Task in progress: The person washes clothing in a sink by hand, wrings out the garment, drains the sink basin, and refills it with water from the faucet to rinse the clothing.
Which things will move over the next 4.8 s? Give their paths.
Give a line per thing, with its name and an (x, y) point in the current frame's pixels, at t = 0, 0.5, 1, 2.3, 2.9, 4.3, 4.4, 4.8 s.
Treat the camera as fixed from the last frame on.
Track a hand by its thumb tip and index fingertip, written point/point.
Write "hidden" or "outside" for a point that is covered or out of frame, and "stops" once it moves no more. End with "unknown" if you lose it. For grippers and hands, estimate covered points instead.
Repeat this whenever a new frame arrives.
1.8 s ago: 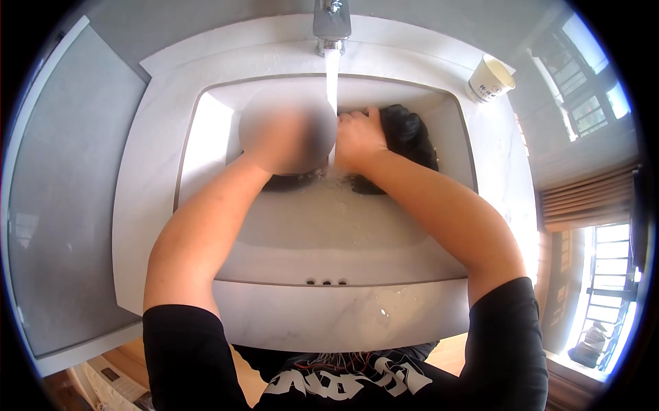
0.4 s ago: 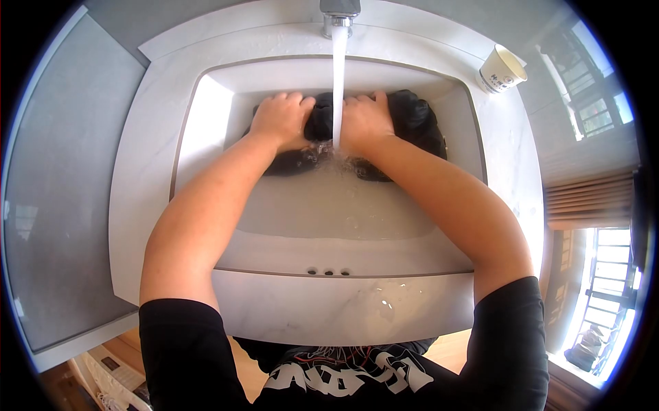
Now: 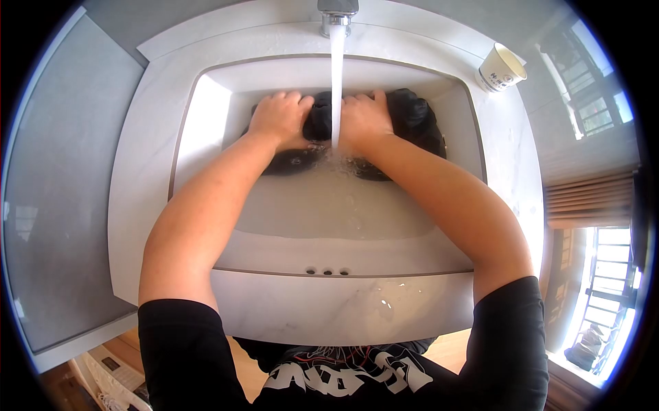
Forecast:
left hand: (306, 142)/(306, 106) (310, 148)/(308, 109) (315, 142)/(309, 106) (315, 140)/(307, 102) (316, 142)/(308, 101) (319, 147)/(314, 103) (320, 151)/(314, 104) (292, 172)/(304, 102)
right hand: (340, 135)/(343, 113) (338, 134)/(342, 112) (341, 127)/(342, 112) (336, 134)/(342, 111) (335, 139)/(343, 112) (343, 133)/(345, 114) (343, 134)/(346, 115) (371, 144)/(373, 101)

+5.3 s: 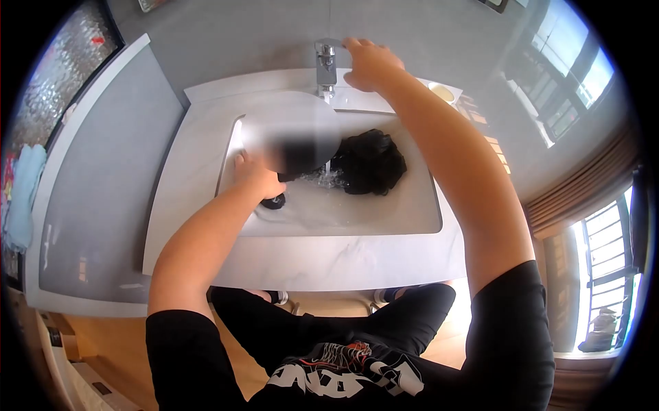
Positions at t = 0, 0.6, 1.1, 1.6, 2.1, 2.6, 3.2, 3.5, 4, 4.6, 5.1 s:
wet black garment: (335, 161) (324, 162) (320, 162) (328, 171) (323, 164) (328, 171) (325, 164) (323, 160) (325, 171) (321, 163) (322, 164)
left hand: (285, 189)/(269, 147) (329, 168)/(302, 141) (312, 161)/(298, 142) (309, 199)/(327, 154) (307, 161)/(304, 160) (313, 199)/(319, 154) (296, 184)/(315, 156) (310, 171)/(321, 149) (302, 219)/(300, 152) (300, 176)/(317, 154) (304, 198)/(296, 144)
right hand: (355, 78)/(350, 45) (343, 186)/(341, 139) (342, 169)/(339, 144) (352, 198)/(347, 146) (328, 166)/(331, 152) (359, 221)/(341, 184) (335, 167)/(331, 147) (339, 161)/(332, 144) (357, 204)/(335, 148) (335, 170)/(325, 151) (354, 197)/(336, 165)

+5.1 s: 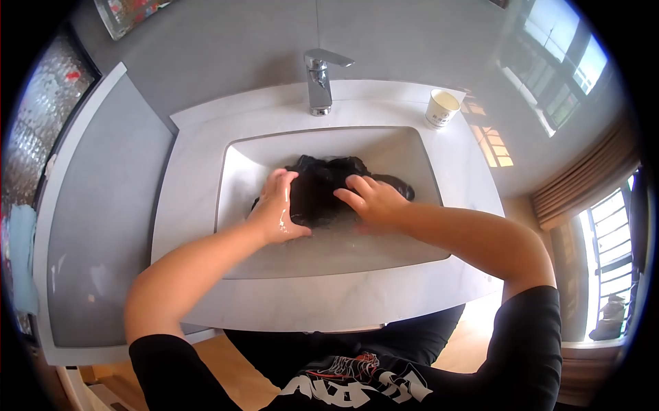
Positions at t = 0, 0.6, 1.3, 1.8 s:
wet black garment: (322, 191) (328, 185) (322, 194) (339, 192)
left hand: (306, 228)/(292, 171) (315, 193)/(320, 182) (283, 206)/(278, 184) (308, 184)/(305, 166)
right hand: (359, 223)/(338, 191) (343, 204)/(326, 174) (366, 203)/(362, 172) (338, 199)/(346, 161)

